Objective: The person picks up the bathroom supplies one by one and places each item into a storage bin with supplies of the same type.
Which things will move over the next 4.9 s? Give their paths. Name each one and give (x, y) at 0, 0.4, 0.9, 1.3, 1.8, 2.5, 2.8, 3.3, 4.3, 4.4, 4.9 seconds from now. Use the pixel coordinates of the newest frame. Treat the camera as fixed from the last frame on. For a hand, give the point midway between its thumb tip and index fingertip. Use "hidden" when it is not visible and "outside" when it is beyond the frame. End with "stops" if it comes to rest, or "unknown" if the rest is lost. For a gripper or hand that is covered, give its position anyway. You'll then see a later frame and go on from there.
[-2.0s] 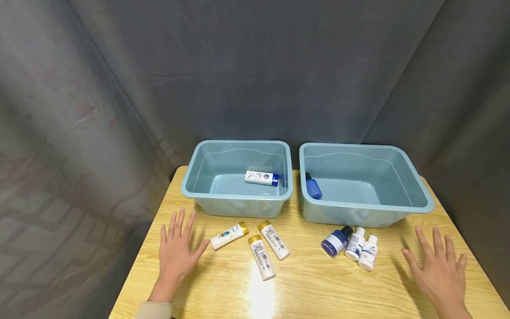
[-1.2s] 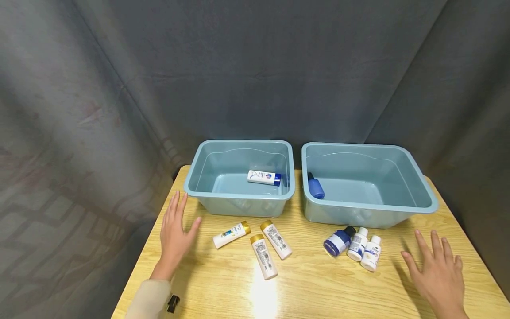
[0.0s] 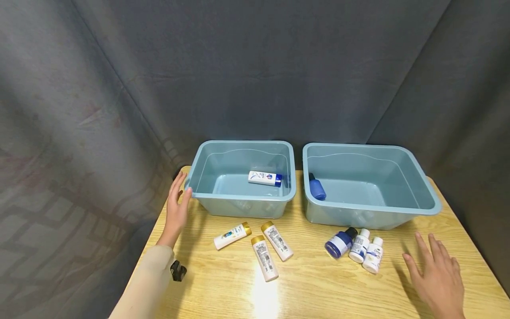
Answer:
right hand: (422, 245) (422, 245) (412, 246) (402, 247) (379, 249) (342, 252) (327, 258) (305, 267) (268, 266) (268, 265) (263, 260)

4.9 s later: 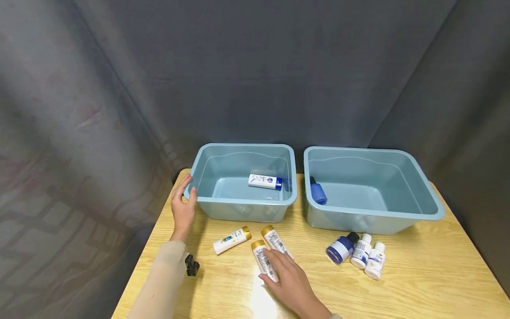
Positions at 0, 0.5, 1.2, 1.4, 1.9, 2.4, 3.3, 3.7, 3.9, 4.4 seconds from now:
white shampoo bottle with gold cap: (265, 262) (264, 261) (263, 262) (262, 261) (261, 260) (260, 256) (256, 250) (256, 246) (254, 244) (252, 237)
right hand: (264, 266) (259, 261) (262, 263) (264, 264) (267, 262) (266, 259) (262, 253) (261, 249) (260, 247) (258, 239)

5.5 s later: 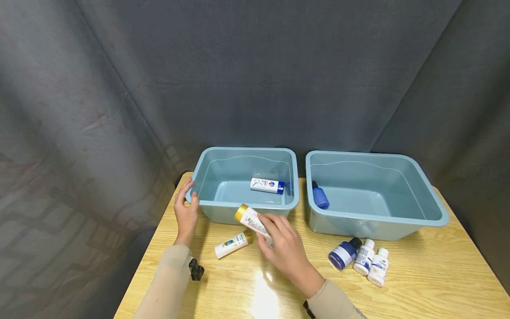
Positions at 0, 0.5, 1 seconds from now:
white shampoo bottle with gold cap: (255, 223) (252, 217) (252, 211)
right hand: (261, 227) (259, 221) (258, 215)

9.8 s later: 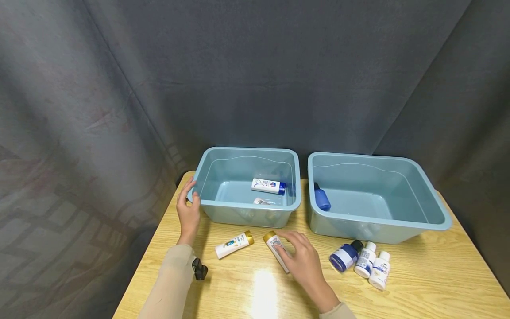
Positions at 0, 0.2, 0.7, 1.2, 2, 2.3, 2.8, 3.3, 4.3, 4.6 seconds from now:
right hand: (279, 243) (280, 245) (283, 249) (284, 251) (282, 254) (281, 255) (282, 255) stops

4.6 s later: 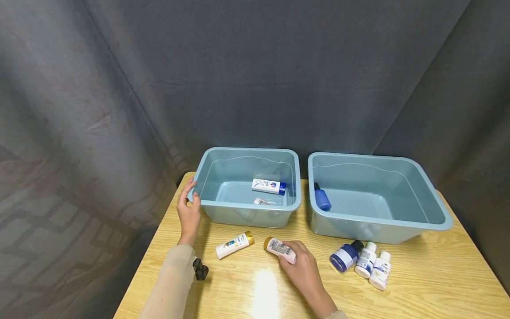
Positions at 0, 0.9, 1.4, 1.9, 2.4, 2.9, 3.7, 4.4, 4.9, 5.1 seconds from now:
white shampoo bottle with gold cap: (280, 250) (278, 249) (278, 248) (278, 244) (279, 237) (281, 226) (283, 207) (281, 199) (278, 194) (278, 193)
right hand: (285, 252) (281, 253) (282, 252) (282, 250) (284, 244) (286, 233) (288, 212) (284, 202) (281, 197) (281, 195)

